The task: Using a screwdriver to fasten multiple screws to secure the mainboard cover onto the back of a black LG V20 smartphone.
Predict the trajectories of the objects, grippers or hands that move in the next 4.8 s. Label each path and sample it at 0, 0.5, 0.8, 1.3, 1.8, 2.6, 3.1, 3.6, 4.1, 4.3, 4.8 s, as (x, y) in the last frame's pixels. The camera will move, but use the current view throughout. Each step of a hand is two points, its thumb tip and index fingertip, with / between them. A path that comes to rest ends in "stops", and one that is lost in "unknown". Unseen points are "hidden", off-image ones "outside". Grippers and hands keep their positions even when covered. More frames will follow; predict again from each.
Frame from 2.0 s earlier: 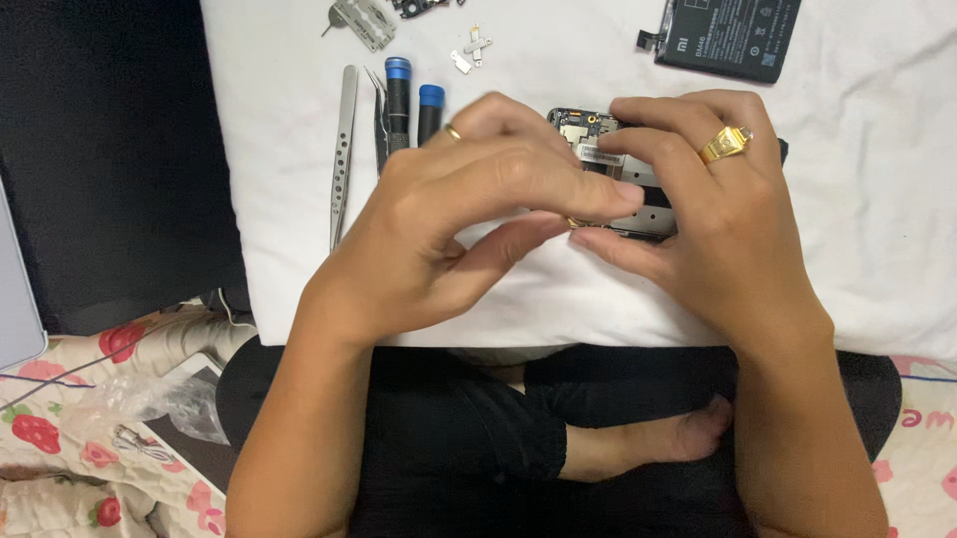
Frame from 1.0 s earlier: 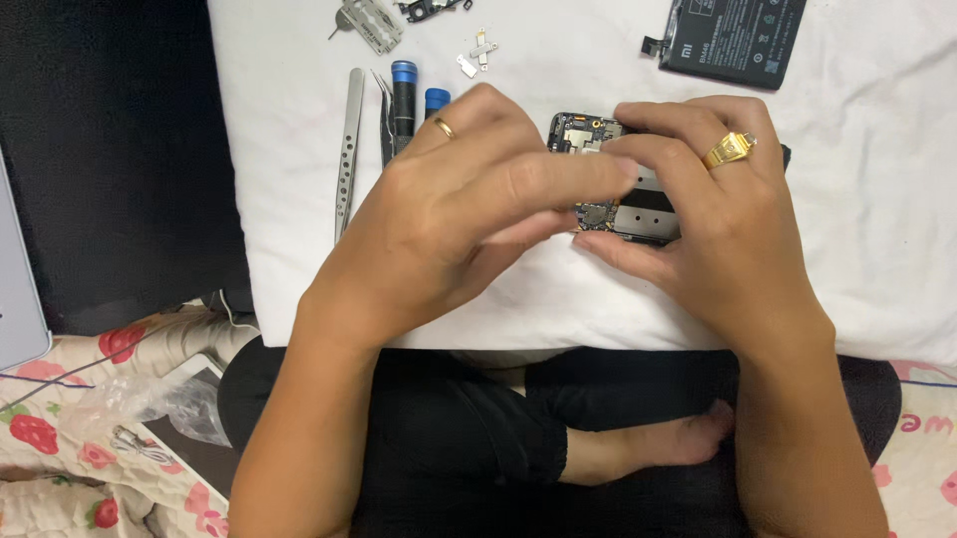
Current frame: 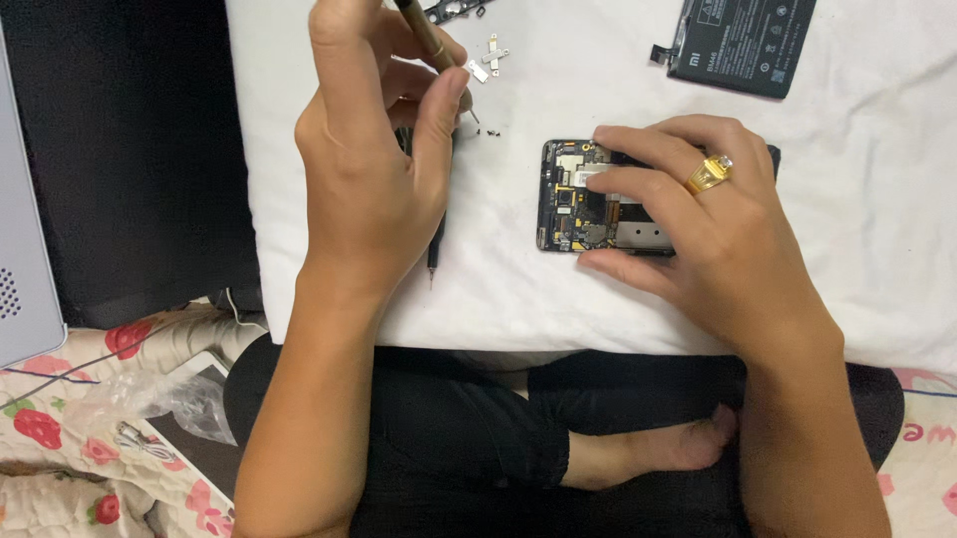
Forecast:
gold precision screwdriver: (432, 45) (447, 52) (443, 55) (446, 58) (445, 59) (537, 124) (538, 125) (546, 132) (543, 137) (589, 189) (619, 208)
tiny black screw: (490, 133) (490, 133) (490, 133) (490, 133) (497, 133) (600, 209) (598, 209) (598, 209) hidden hidden hidden
left hand: (449, 69)/outside (466, 81)/outside (454, 87)/outside (455, 75)/outside (459, 72)/outside (558, 137)/(486, 27) (565, 142)/(493, 31) (566, 152)/(503, 44) (560, 153)/(498, 52) (598, 221)/(600, 151) (616, 231)/(621, 194)
right hand: (576, 254)/(600, 180) (578, 251)/(594, 183) (578, 251)/(594, 183) (580, 251)/(596, 183) (577, 249)/(594, 183) (586, 197)/(602, 207) (587, 195)/(601, 207) (584, 198)/(601, 204) (591, 196)/(610, 202) (624, 179)/(633, 193) (622, 179)/(636, 188)

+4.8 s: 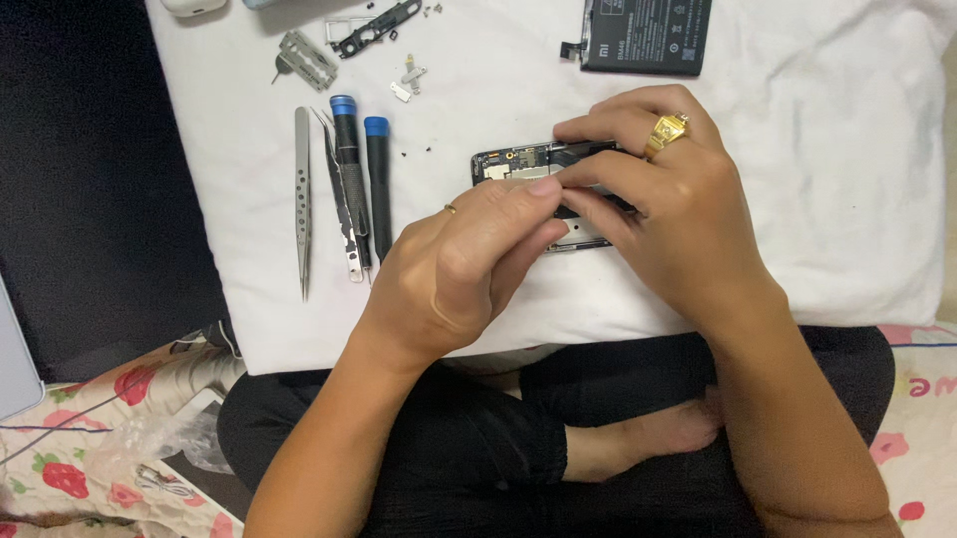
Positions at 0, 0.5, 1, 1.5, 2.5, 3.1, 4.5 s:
gold precision screwdriver: (530, 205) (560, 221) hidden hidden hidden (461, 181) (492, 195)
left hand: (547, 225)/(529, 191) (576, 215)/(595, 214) (542, 212)/(596, 210) (548, 212)/(605, 218) (591, 220)/(598, 187) (497, 198)/(382, 119) (515, 214)/(456, 153)
right hand: (551, 173)/(565, 180) (553, 171)/(567, 178) (568, 158)/(576, 183) (566, 155)/(578, 185) (564, 160)/(569, 181) (539, 191)/(561, 200) (533, 198)/(552, 214)

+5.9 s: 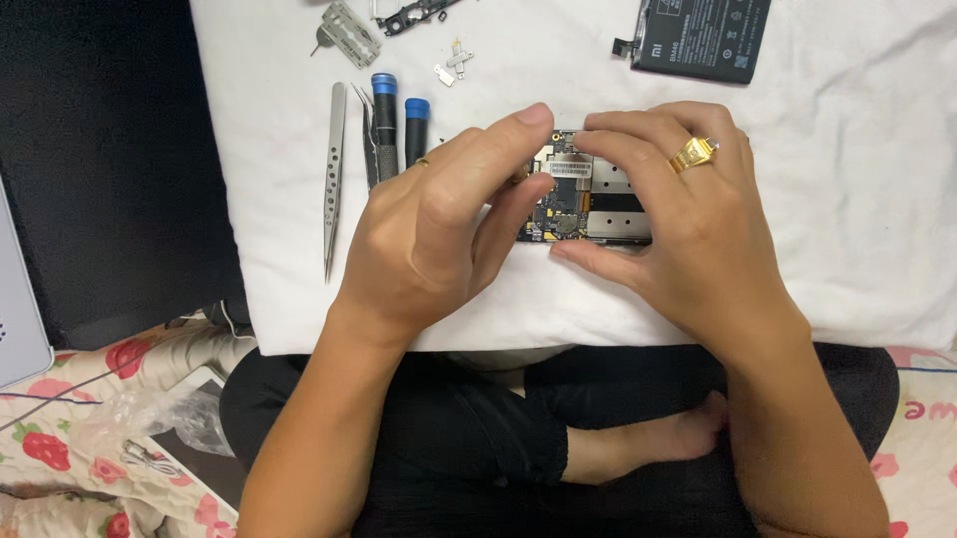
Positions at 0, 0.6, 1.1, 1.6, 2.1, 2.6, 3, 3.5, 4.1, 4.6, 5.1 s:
gold precision screwdriver: hidden hidden hidden hidden hidden hidden hidden (521, 154) (502, 129) (511, 133) (528, 140)
opened black smartphone: (628, 187) (630, 187) (628, 187) (627, 186) (627, 186) (627, 185) (628, 186) (627, 187) (605, 216) stops
left hand: (540, 176)/(507, 133) (551, 173)/(547, 125) (571, 186)/(581, 138) (548, 189)/(594, 167) (551, 170)/(572, 132) (528, 176)/(574, 140) (551, 175)/(575, 118) (534, 160)/(529, 100) (517, 140)/(485, 66) (524, 143)/(502, 74) (515, 139)/(550, 89)
right hand: (543, 240)/(583, 138) (547, 240)/(582, 137) (548, 236)/(591, 138) (545, 242)/(586, 144) (555, 246)/(591, 138) (556, 246)/(593, 136) (557, 244)/(588, 134) (558, 245)/(582, 145) (545, 271)/(572, 205) stops

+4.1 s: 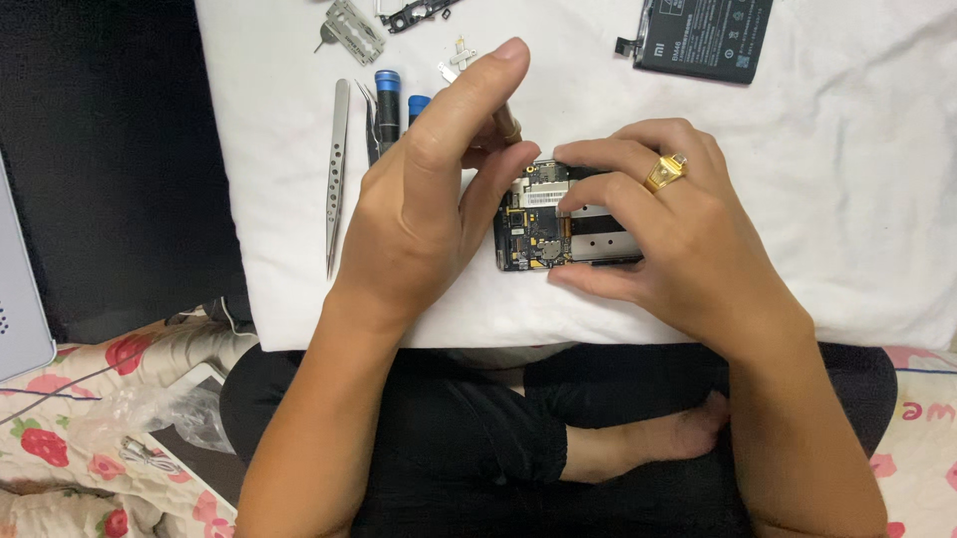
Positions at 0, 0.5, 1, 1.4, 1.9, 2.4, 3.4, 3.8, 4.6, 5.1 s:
gold precision screwdriver: (507, 126) (516, 130) (533, 136) (532, 140) (529, 144) hidden hidden hidden hidden (460, 87)
opened black smartphone: (607, 214) (608, 214) (607, 216) (605, 215) (598, 224) (588, 229) (601, 227) (598, 229) (602, 232) (595, 215)
left hand: (521, 138)/(491, 63) (528, 140)/(508, 71) (520, 136)/(556, 85) (557, 134)/(552, 77) (519, 145)/(566, 85) (517, 161)/(599, 96) (550, 120)/(619, 91) (545, 107)/(614, 74) (548, 131)/(626, 81) (503, 99)/(441, 14)
right hand: (547, 268)/(575, 203) (549, 268)/(573, 205) (551, 269)/(580, 205) (548, 269)/(580, 206) (546, 271)/(579, 220) (537, 272)/(565, 214) (558, 263)/(585, 192) (556, 265)/(589, 199) (577, 258)/(586, 212) (570, 261)/(574, 209)

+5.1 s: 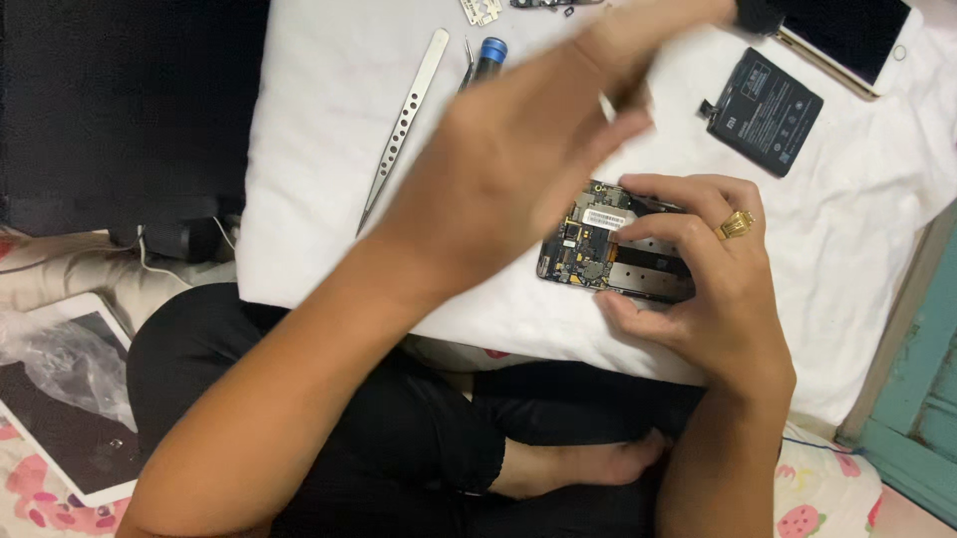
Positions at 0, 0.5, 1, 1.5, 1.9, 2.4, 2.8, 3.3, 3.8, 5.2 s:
gold precision screwdriver: (634, 90) (555, 37) (591, 63) (641, 129) (642, 135) (644, 136) (648, 145) (674, 184) (699, 221) (715, 160)
opened black smartphone: (640, 247) (637, 231) (643, 225) (656, 235) (656, 237) (658, 236) (651, 233) (659, 232) (655, 227) (653, 219)
tiny black screw: hidden (556, 135) (590, 169) (624, 203) (651, 230) (650, 228) hidden hidden hidden hidden
left hand: (648, 115)/(691, 17) (567, 58)/(552, 23) (607, 80)/outside (648, 157)/(657, 41) (647, 159)/(662, 47) (649, 160)/(663, 49) (657, 176)/(679, 73) (658, 224)/(735, 203) (626, 207)/(734, 227) (697, 171)/(752, 80)
right hand: (597, 282)/(626, 237) (600, 260)/(639, 222) (608, 238)/(649, 195) (629, 221)/(642, 220) (633, 218)/(644, 230) (636, 218)/(644, 232) (602, 248)/(656, 187) (620, 248)/(674, 181) (612, 264)/(665, 203) (632, 253)/(700, 237)

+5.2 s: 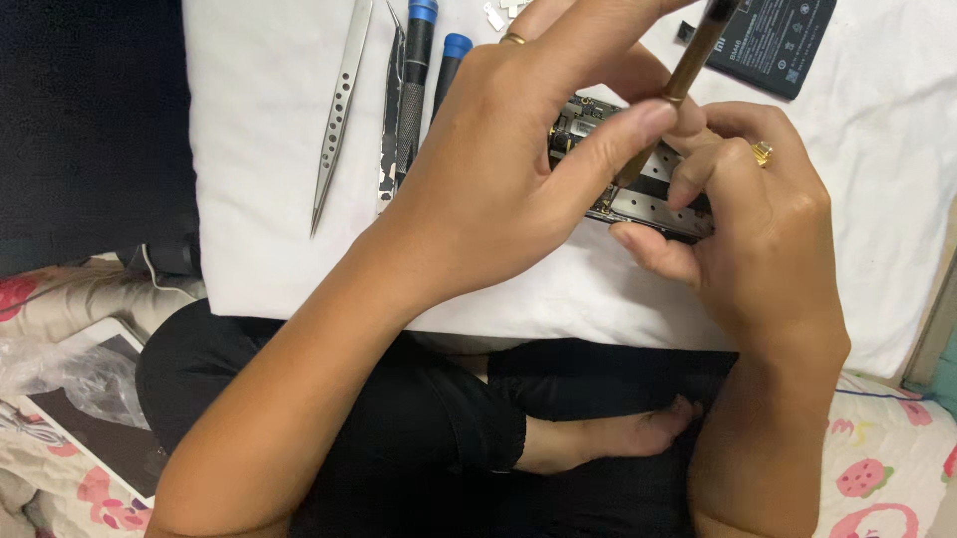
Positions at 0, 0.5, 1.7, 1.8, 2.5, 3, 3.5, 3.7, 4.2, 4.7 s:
gold precision screwdriver: (676, 93) (673, 85) (675, 94) (671, 96) (671, 94) (682, 104) (677, 96) (680, 103) (608, 41) (530, 45)
left hand: (659, 110)/outside (690, 124)/outside (670, 128)/outside (653, 126)/outside (666, 138)/outside (660, 156)/(716, 7) (665, 143)/outside (670, 151)/(716, 7) (624, 64)/(582, 60) (546, 29)/(490, 25)
right hand: (616, 213)/(691, 185) (615, 217)/(696, 186) (613, 216)/(674, 146) (617, 213)/(675, 147) (613, 216)/(677, 175) (614, 206)/(692, 198) (618, 207)/(675, 120) (611, 214)/(673, 144) (610, 211)/(652, 101) (604, 213)/(678, 203)

